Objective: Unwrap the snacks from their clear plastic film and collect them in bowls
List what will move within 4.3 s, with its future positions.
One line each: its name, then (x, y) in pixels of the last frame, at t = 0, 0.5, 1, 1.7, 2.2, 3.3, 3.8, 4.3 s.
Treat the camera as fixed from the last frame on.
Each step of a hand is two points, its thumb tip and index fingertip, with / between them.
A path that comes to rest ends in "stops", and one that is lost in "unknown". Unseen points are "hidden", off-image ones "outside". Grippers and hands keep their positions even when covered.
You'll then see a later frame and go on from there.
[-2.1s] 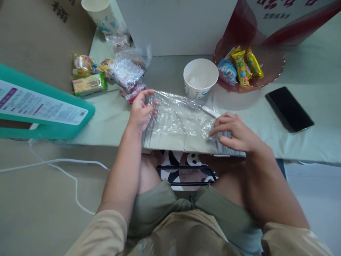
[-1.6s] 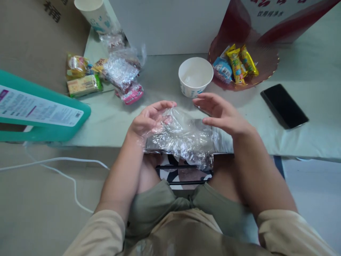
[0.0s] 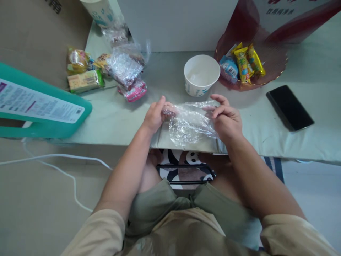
clear plastic film: (192, 121) (188, 116) (192, 109) (192, 105) hidden hidden (196, 72) (196, 72)
clear plastic film: (125, 68) (125, 68) (125, 68) (125, 68) (125, 68) (125, 68) (131, 62) (149, 78)
brown snack packets: (126, 70) (126, 70) (126, 70) (126, 70) (126, 70) (126, 70) (132, 65) (149, 80)
left hand: (170, 97)/(174, 112) (177, 115)/(175, 98) (181, 112)/(181, 105) (182, 110)/(179, 105) unknown
right hand: (210, 113)/(210, 116) (204, 114)/(208, 111) (201, 113)/(202, 110) (197, 115)/(204, 117) (214, 102)/(204, 109) (220, 92)/(210, 103) (211, 96)/(205, 106) (202, 101)/(198, 108)

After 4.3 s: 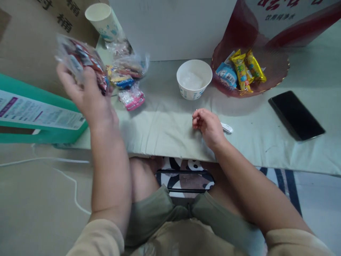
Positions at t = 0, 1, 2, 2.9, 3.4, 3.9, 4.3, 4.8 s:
clear plastic film: (147, 88) (179, 116) (179, 118) (179, 113) (173, 117) (182, 118) (179, 119) (177, 135)
brown snack packets: (147, 90) (178, 118) (178, 120) (181, 115) (179, 120) (187, 119) (186, 120) (184, 118)
white utility knife: (224, 127) (224, 127) (192, 122) (225, 119) stops
right hand: (197, 110)/(194, 117) (197, 119)/(195, 116) (198, 126)/(192, 127) (204, 124)/(201, 115) (193, 122)/(192, 123) (218, 122)/(218, 104) (210, 125)/(206, 128) (195, 132)/(191, 132)

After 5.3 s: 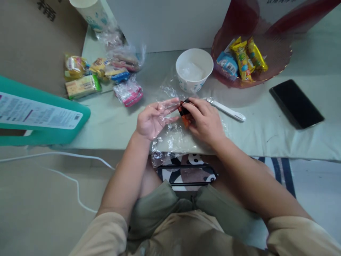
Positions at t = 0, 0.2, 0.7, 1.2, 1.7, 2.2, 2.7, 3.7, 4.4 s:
clear plastic film: (176, 128) (176, 122) (184, 116) (190, 116) (184, 117) (189, 112) (181, 130) (184, 133) (188, 117)
brown snack packets: (186, 112) (191, 108) (212, 96) (257, 50) stops
left hand: (163, 112)/(162, 114) (159, 107)/(157, 111) (160, 104)/(157, 107) (162, 102)/(160, 107) (163, 107)/(164, 106) (159, 103)/(156, 100) (158, 118)/(151, 118) (162, 124)/(165, 110) (175, 105)/(176, 105)
right hand: (189, 119)/(181, 105) (194, 116)/(185, 105) (219, 92)/(216, 85) (228, 100)/(232, 86) (203, 109)/(204, 100) (203, 122)/(201, 117) (203, 143)/(188, 141) (196, 124)/(197, 104) (190, 121)/(203, 123)

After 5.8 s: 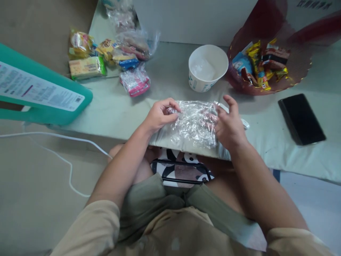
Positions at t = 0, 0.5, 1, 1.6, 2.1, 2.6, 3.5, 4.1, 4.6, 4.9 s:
clear plastic film: (195, 123) (195, 112) (189, 123) (199, 115) (182, 92) hidden hidden hidden hidden hidden
clear plastic film: (135, 81) (135, 81) (135, 81) (135, 81) (135, 81) (135, 81) (142, 80) (189, 107) (175, 108) (182, 116)
pink snack packets: (137, 85) (137, 85) (137, 85) (137, 85) (137, 85) (137, 85) (142, 84) (189, 110) (175, 110) (181, 116)
left hand: (182, 118)/(179, 113) (185, 113)/(184, 110) (174, 118)/(178, 117) (200, 121)/(194, 114) (185, 89)/(172, 89) unknown
right hand: (216, 111)/(217, 99) (200, 118)/(204, 116) (203, 116)/(202, 122) (211, 118)/(204, 122) (217, 113)/(212, 117) (209, 113)/(206, 120) (201, 114)/(200, 120) (190, 123)/(189, 115) (181, 130)/(172, 118) (198, 122)/(196, 103)

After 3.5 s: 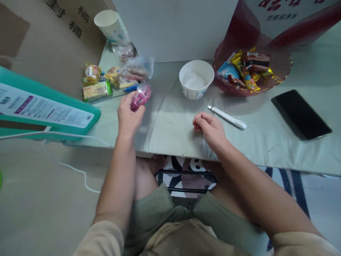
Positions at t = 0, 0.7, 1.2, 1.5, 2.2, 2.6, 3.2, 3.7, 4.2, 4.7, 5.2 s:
clear plastic film: (141, 95) (184, 112) (171, 115) (178, 122) (172, 111) (175, 112) (159, 107) (185, 120) (182, 119) (180, 116) (175, 126)
pink snack packets: (141, 97) (184, 116) (171, 117) (178, 122) (172, 112) (175, 112) (162, 109) (185, 120) (183, 120) (181, 116) (179, 119)
white utility knife: (228, 117) (228, 117) (228, 117) (228, 117) (220, 111) (182, 114) (206, 116) (226, 115) stops
left hand: (145, 107)/(141, 94) (174, 114)/(169, 104) unknown
right hand: (195, 118)/(195, 124) (186, 127)/(185, 120) (179, 135)/(169, 124) (194, 125)/(189, 109) (215, 117)/(215, 112) (183, 119)/(184, 130) (207, 120)/(208, 124) (200, 126)/(190, 107) (220, 114)/(215, 114) (203, 120)/(201, 118) (198, 138)/(192, 134)

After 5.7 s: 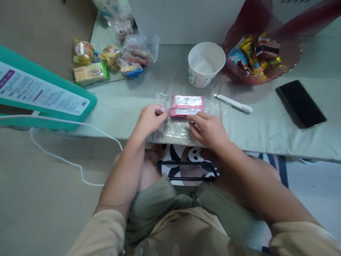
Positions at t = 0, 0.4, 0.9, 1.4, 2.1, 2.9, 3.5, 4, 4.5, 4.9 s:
clear plastic film: (184, 122) (182, 115) (187, 113) (193, 111) (198, 112) (191, 127) (195, 105) (194, 116) (195, 113) (183, 113)
pink snack packets: (188, 106) (192, 102) (220, 97) (277, 49) stops
left hand: (170, 112)/(162, 119) (168, 105)/(162, 112) (164, 99)/(159, 103) (167, 97)/(164, 98) (168, 95)/(163, 97) (174, 107)/(172, 110) (165, 95)/(166, 90) (161, 108)/(163, 105) (156, 82)/(158, 98) (158, 103)/(157, 87)
right hand: (191, 124)/(185, 122) (191, 118)/(190, 94) (226, 90)/(226, 81) unknown

